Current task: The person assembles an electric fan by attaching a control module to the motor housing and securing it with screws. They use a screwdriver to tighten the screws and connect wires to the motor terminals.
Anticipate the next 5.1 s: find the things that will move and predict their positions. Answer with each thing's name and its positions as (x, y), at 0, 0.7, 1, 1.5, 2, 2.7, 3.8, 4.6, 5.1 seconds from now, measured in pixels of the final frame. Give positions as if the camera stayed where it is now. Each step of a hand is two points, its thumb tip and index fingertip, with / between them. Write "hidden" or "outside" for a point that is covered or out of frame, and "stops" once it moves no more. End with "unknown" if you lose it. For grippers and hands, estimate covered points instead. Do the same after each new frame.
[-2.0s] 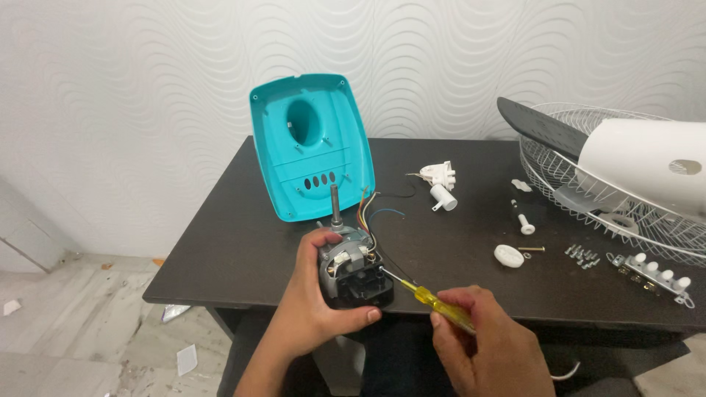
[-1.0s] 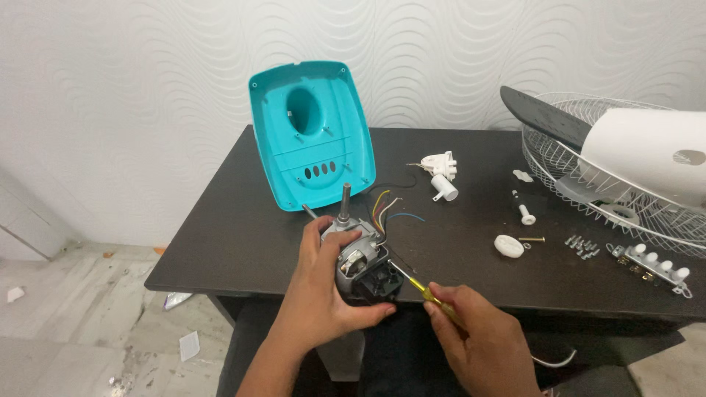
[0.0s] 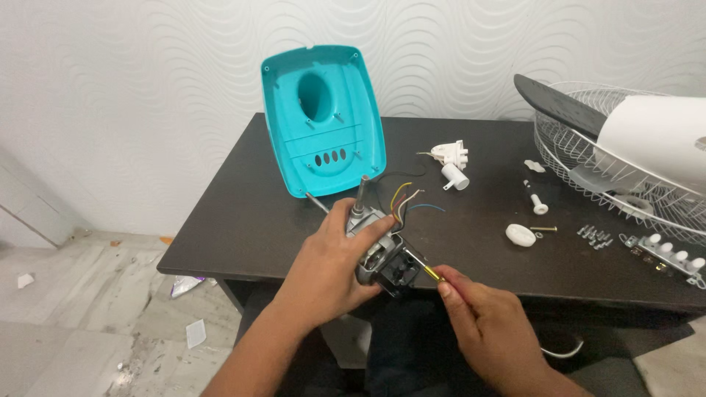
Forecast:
black plastic motor bracket: (398, 270) (406, 272) (407, 274) (409, 278) (411, 278) stops
yellow-handled screwdriver: (438, 279) (458, 274) (452, 272) (467, 279) (470, 283) (472, 277) (472, 284) (465, 285) (471, 277)
small silver screw: (405, 250) (410, 248) (412, 251) (416, 254) stops
left hand: (380, 288)/(392, 217) (377, 285)/(401, 220) (370, 292)/(404, 234) (375, 294)/(406, 235) (380, 292)/(404, 235) (380, 292)/(408, 235) (383, 293)/(406, 237) (405, 297)/(408, 234) (395, 301)/(404, 238)
right hand: (441, 285)/(434, 266) (459, 287)/(458, 275) (462, 278)/(453, 274) (467, 288)/(470, 278) (472, 298)/(479, 287) (478, 285)/(485, 281) (467, 294)/(470, 283) (461, 295)/(459, 270) (463, 289)/(468, 266)

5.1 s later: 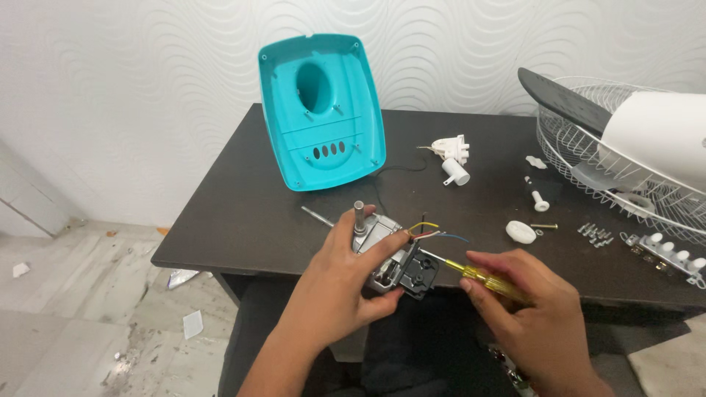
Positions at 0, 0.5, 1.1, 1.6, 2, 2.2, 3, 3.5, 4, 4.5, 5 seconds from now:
grey metal fan motor with wires: (379, 243) (372, 239) (374, 240) (377, 237) (375, 238) (377, 238) (375, 237) (370, 233) (366, 229) (359, 224) (360, 218)
black plastic motor bracket: (418, 272) (403, 260) (405, 254) (406, 251) (401, 260) (402, 259) (406, 256) (402, 256) (404, 253) (405, 246) (406, 244)
yellow-handled screwdriver: (475, 275) (480, 262) (455, 233) (462, 191) (428, 211) (428, 211) (423, 213) (424, 211) (423, 202) (434, 203) (442, 213)
small silver screw: (421, 250) hidden hidden hidden hidden hidden hidden hidden hidden hidden (418, 236)
left hand: (397, 299)/(407, 234) (382, 285)/(382, 204) (385, 278)/(391, 200) (384, 276)/(390, 203) (385, 278)/(389, 206) (386, 278)/(388, 206) (385, 279)/(382, 205) (386, 282)/(389, 207) (386, 277)/(384, 200) (388, 273)/(382, 203) (386, 267)/(393, 231)
right hand: (467, 287)/(472, 263) (475, 272)/(481, 253) (431, 237)/(441, 219) (451, 218)/(433, 202) (413, 241)/(417, 236) (412, 240)/(411, 237) (413, 235)/(415, 233) (409, 242)/(414, 239) (415, 235)/(419, 231) (421, 234)/(426, 232) (426, 236)/(420, 231)

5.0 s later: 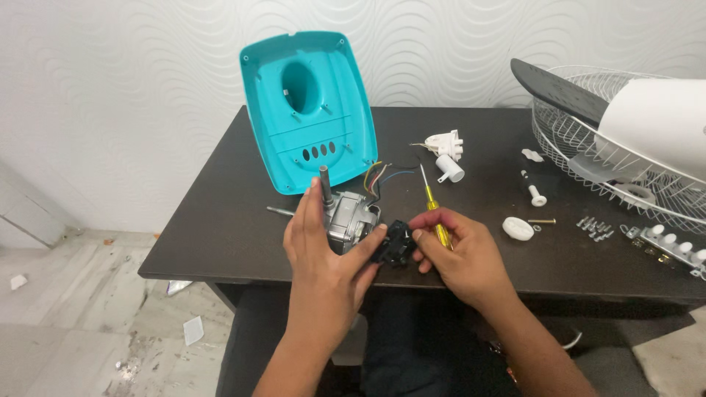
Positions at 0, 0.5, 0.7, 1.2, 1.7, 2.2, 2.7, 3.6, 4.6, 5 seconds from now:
black plastic motor bracket: (397, 243) (401, 240) (402, 241) (403, 238) (399, 239) (398, 245) (398, 247) (397, 246) (387, 249) (379, 247)
yellow-handled screwdriver: (434, 210) (436, 215) (437, 216) (475, 216) (597, 226) (595, 231) (577, 219) (590, 224) (424, 228) (412, 220)
small silver screw: (409, 234) hidden hidden hidden (559, 254) (551, 238) (553, 241) (560, 236) stops
left hand: (377, 267)/(382, 231) (371, 254)/(389, 235) (382, 252)/(383, 237) (382, 255)/(379, 236) (379, 256)/(373, 239) (376, 256)/(372, 236) (375, 260)/(379, 239) (373, 261)/(378, 239) (363, 260)/(350, 228) (364, 264)/(310, 201)
right hand: (417, 234)/(412, 228) (420, 235)/(414, 229) (422, 234)/(414, 230) (453, 242)/(450, 223) (565, 256)/(569, 241) (573, 254)/(573, 240) (559, 243)/(562, 234) (566, 243)/(568, 234) (384, 278)/(400, 225) (379, 274)/(389, 225)

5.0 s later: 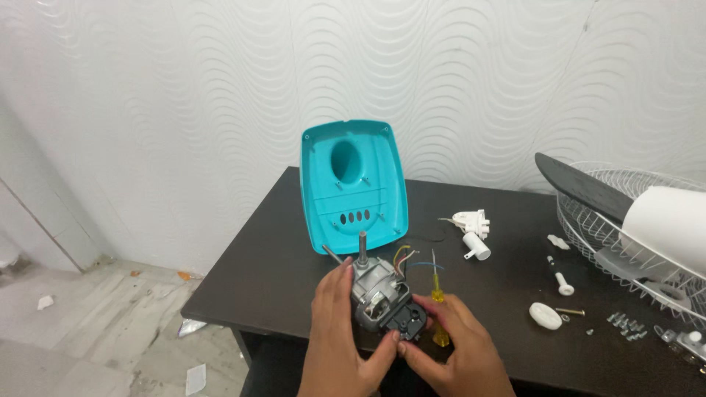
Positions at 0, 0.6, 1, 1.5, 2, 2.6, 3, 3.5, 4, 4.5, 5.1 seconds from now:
grey metal fan motor with wires: (377, 288) (379, 286) (380, 285) (375, 283) (373, 280) (372, 279) (367, 279) stops
black plastic motor bracket: (405, 321) (405, 317) (402, 318) (400, 314) (399, 312) (397, 311) (394, 308) (387, 307) (386, 311) stops
yellow-handled screwdriver: (438, 297) (443, 304) (440, 310) (453, 304) (490, 320) (476, 346) stops
left hand: (390, 336)/(346, 270) (381, 330)/(358, 256) (379, 328)/(365, 249) (378, 324)/(359, 246) (376, 321)/(353, 246) (376, 322)/(354, 245) (373, 318)/(350, 245) (365, 318)/(347, 246) (363, 321)/(348, 246) stops
right hand: (402, 348)/(416, 299) (397, 343)/(417, 302) (396, 342)/(418, 308) (401, 337)/(423, 297) (473, 333)/(476, 311) (633, 346)/(645, 333) (630, 345)/(638, 334) (585, 340)/(584, 339) (413, 301)/(407, 292) (408, 297)/(405, 292) (407, 304)/(409, 296)

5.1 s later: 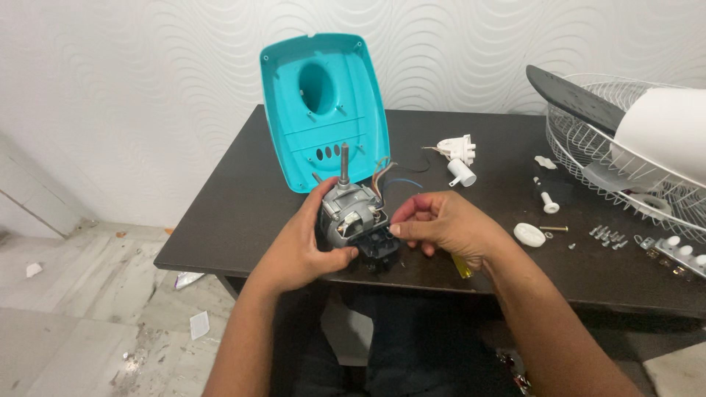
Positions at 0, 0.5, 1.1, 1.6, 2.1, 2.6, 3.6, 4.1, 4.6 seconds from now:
right hand: (394, 233)/(396, 226) (391, 229)/(393, 225) (394, 226)/(393, 222) (398, 229)/(388, 214) (393, 229)/(384, 214) (392, 228)/(384, 214) (396, 224)/(392, 217) (396, 227)/(394, 218) (399, 231)/(388, 213)

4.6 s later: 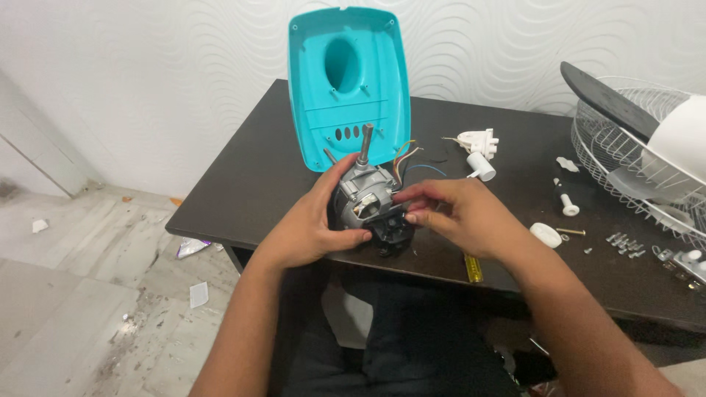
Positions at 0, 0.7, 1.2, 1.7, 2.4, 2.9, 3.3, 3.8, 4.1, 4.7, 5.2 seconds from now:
yellow-handled screwdriver: (472, 267) (472, 267) (472, 267) (472, 267) (472, 267) (472, 267) (472, 267) (465, 241) (480, 238) (444, 244) (445, 243)
left hand: (368, 239)/(354, 152) (367, 240)/(354, 153) (367, 240)/(353, 152) (367, 242)/(350, 150) (367, 237)/(349, 151) (356, 237)/(350, 153) (376, 254)/(351, 153) (379, 251)/(350, 153) stops
right hand: (413, 218)/(402, 199) (411, 223)/(408, 202) (409, 220)/(406, 211) (409, 216)/(409, 205) (404, 208)/(397, 194) (396, 216)/(393, 201) (398, 219)/(393, 205) (439, 232)/(466, 221) (466, 243)/(475, 239) (436, 248)/(442, 235) (439, 250)/(442, 237)

